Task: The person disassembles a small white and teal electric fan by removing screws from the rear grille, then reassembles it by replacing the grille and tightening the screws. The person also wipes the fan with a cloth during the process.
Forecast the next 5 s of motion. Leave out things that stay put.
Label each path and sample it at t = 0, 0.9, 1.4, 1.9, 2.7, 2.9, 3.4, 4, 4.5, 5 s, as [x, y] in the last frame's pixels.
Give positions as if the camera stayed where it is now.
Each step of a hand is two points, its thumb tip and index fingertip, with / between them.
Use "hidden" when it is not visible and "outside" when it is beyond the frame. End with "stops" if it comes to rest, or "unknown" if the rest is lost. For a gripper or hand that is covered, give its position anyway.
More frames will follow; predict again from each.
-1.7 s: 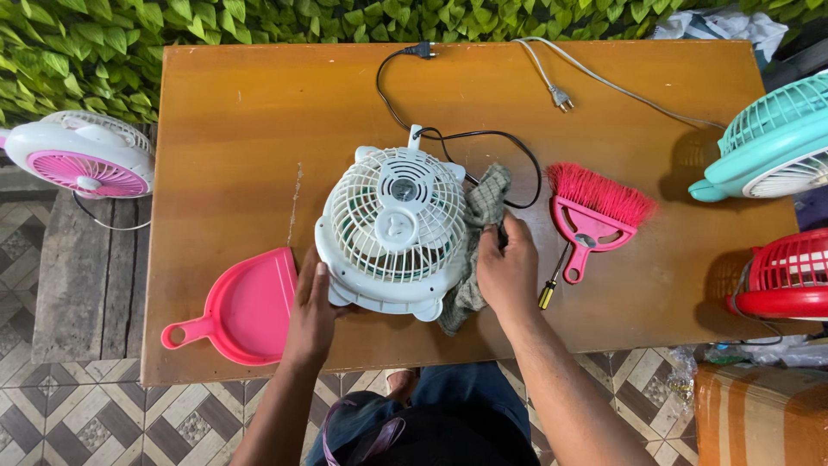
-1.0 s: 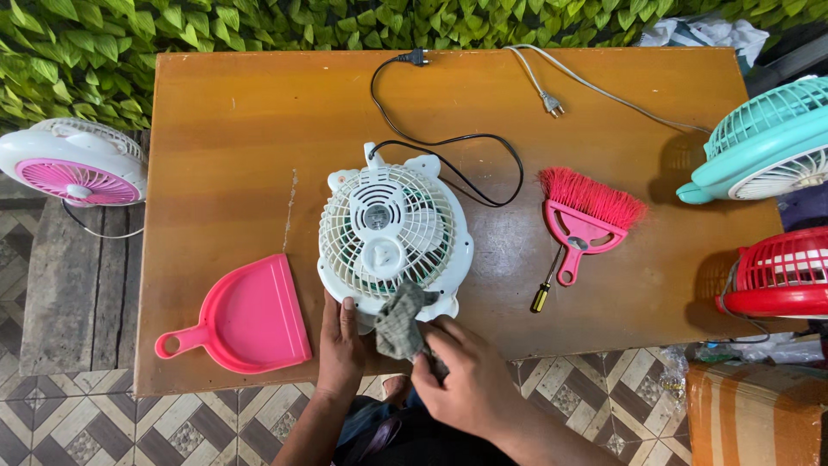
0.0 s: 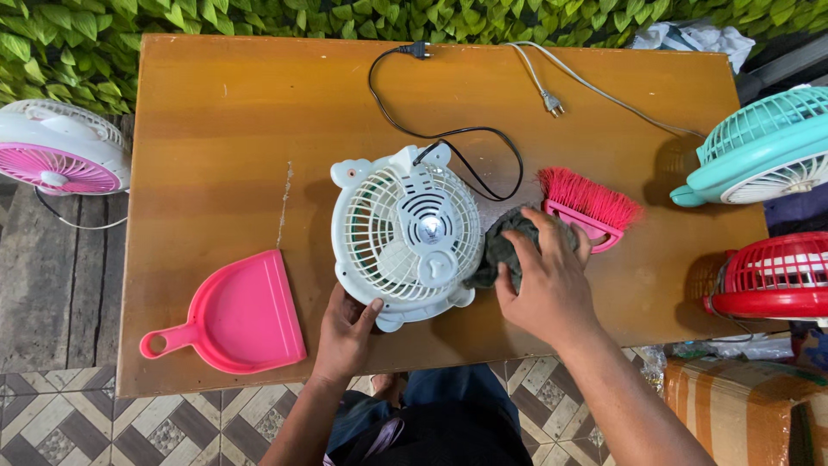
gray-green checked cloth: [515, 249] [543, 251] stops
right hand: [502, 266]/[508, 240] [428, 283]/[441, 265] [430, 284]/[439, 263] [430, 286]/[439, 263] [446, 280]/[436, 261] [441, 285]/[438, 263] [440, 289]/[443, 265] [427, 289]/[443, 262] [439, 282]/[431, 268] [455, 288]/[427, 276]

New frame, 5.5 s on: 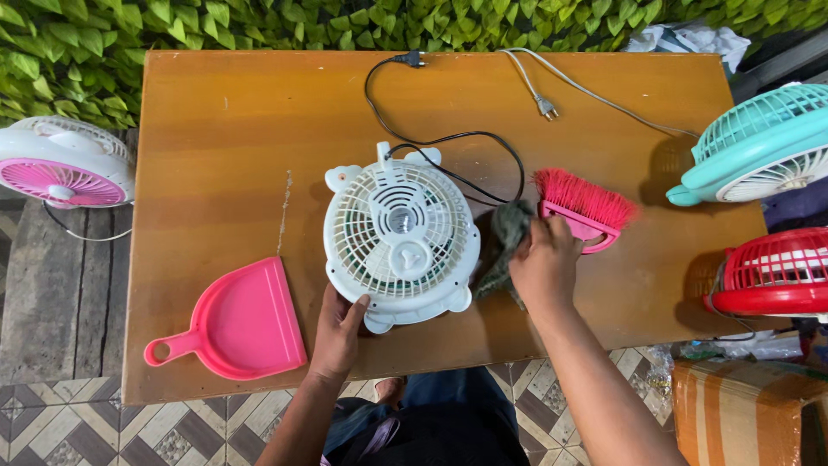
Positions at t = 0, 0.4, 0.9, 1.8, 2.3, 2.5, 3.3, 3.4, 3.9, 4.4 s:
white and teal bear-shaped fan: [400, 241] [393, 235] [385, 248] [387, 233] [387, 234] [387, 234] [389, 257] [386, 248] [375, 196] [368, 205]
gray-green checked cloth: [507, 246] [397, 220] [376, 164] [494, 250] [499, 230] [489, 270] [521, 195] stops
left hand: [366, 294]/[357, 267] [364, 296]/[349, 266] [361, 302]/[349, 278] [357, 295]/[346, 271] [357, 295]/[346, 270] [357, 295]/[348, 271] [329, 292]/[317, 261] [318, 274]/[334, 281] [320, 212]/[278, 148] [374, 272]/[347, 222]
right hand: [525, 235]/[528, 218] [371, 279]/[350, 258] [360, 212]/[343, 186] [459, 287]/[457, 276] [467, 255]/[469, 251] [464, 294]/[466, 287] [455, 297]/[467, 220] [455, 274]/[459, 215] [443, 209]/[447, 169] [457, 196]/[457, 187]

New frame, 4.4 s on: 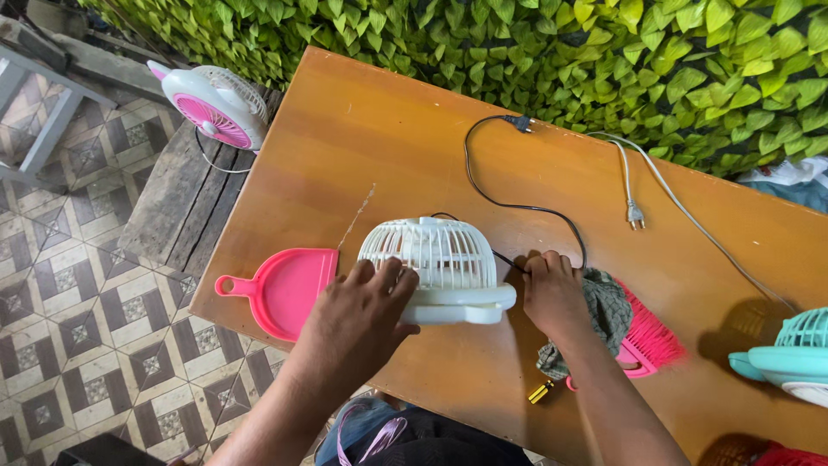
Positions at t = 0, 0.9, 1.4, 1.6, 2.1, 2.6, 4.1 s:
white and teal bear-shaped fan: [431, 274] [351, 264] [385, 365] [406, 339] [355, 301] [362, 320] [400, 328]
left hand: [409, 337]/[406, 282] [280, 328]/[275, 316] [286, 378]/[280, 343] [334, 372]/[312, 346] [292, 355]/[275, 345] [276, 366]/[271, 341] [336, 462]/[336, 415]
right hand: [525, 276]/[530, 267] [474, 349]/[456, 342] [490, 255]/[513, 244] [491, 203]/[514, 205] [478, 334]/[477, 320] [511, 346]/[525, 286] [418, 248]/[421, 255]

